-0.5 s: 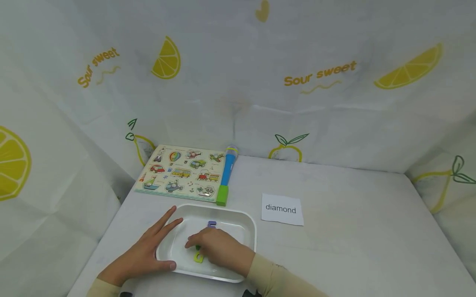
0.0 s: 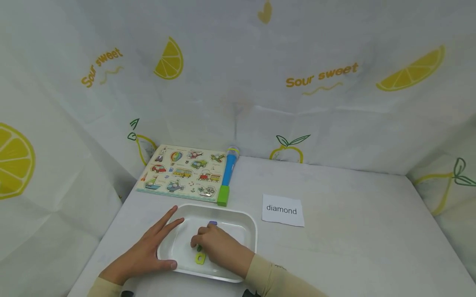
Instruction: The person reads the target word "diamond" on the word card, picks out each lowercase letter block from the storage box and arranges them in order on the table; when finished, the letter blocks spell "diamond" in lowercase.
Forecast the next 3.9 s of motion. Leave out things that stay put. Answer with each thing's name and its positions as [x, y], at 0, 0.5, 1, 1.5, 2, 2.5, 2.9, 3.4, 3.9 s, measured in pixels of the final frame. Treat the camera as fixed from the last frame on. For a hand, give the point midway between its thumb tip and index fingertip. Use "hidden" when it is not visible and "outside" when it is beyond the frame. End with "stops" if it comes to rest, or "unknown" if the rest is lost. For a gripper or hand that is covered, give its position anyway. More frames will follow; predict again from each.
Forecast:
green letter d: [199, 247] [209, 242] [221, 236] [255, 230] [274, 235] [267, 245] [265, 244] stops
right hand: [202, 251] [200, 253] [219, 241] [258, 233] [279, 237] [271, 246] [268, 243] [268, 241] [255, 231]

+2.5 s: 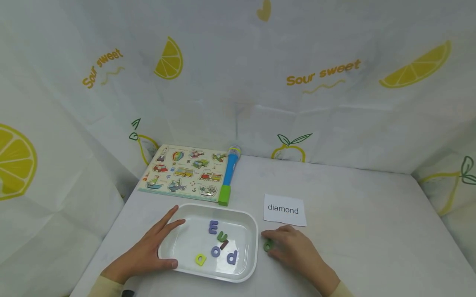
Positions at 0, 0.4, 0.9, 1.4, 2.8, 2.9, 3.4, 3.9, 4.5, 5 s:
brown letter i: [224, 244] [224, 244] [224, 244] [224, 244] hidden hidden hidden [254, 231] [274, 244] [271, 242]
right hand: [272, 246] [269, 243] [269, 241] [256, 231] [220, 251] [219, 251] [221, 243] [256, 230] [278, 236] [276, 239]

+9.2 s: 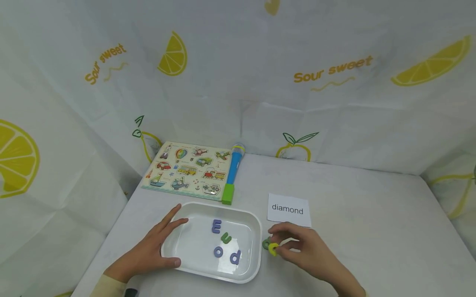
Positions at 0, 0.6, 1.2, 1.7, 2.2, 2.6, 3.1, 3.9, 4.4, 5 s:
yellow letter a: [273, 248] [287, 247] [284, 244] stops
purple letter m: [216, 226] [216, 226] [216, 226] [216, 226] [216, 226] [216, 226] [215, 230] [218, 229] [220, 228] [280, 220]
right hand: [278, 244] [290, 245] [288, 246] [283, 239] [245, 233] [219, 234] [213, 236] [214, 235] [217, 232] [284, 220]

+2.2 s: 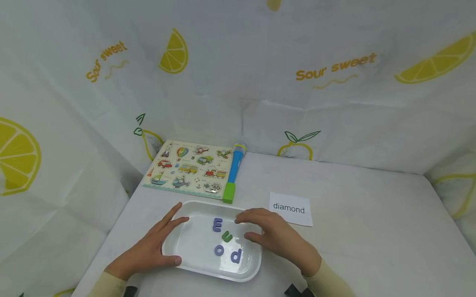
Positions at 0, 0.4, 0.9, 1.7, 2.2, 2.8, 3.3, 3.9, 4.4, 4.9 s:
purple letter m: [217, 224] [217, 224] [216, 229] [218, 228] [220, 227] [281, 220] [295, 238] [298, 245] stops
right hand: [246, 233] [220, 233] [213, 235] [215, 234] [218, 231] [285, 219] [301, 237] [299, 243] [297, 243] [273, 238]

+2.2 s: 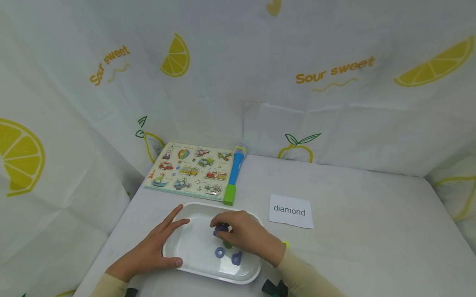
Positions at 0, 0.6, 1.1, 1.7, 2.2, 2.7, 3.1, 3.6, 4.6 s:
purple letter m: [221, 229] [281, 221] [295, 240] [298, 246] stops
right hand: [219, 233] [285, 221] [302, 239] [299, 245] [297, 245] [273, 240] [233, 257] [218, 262] [225, 251]

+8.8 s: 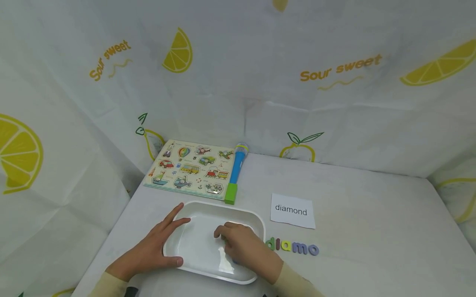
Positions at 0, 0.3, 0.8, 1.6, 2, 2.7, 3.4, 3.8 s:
green letter n: [234, 239] [236, 239] [299, 235] [324, 251] stops
right hand: [227, 242] [235, 239] [303, 230] [327, 247] [326, 250] [256, 252] [237, 256] [236, 255]

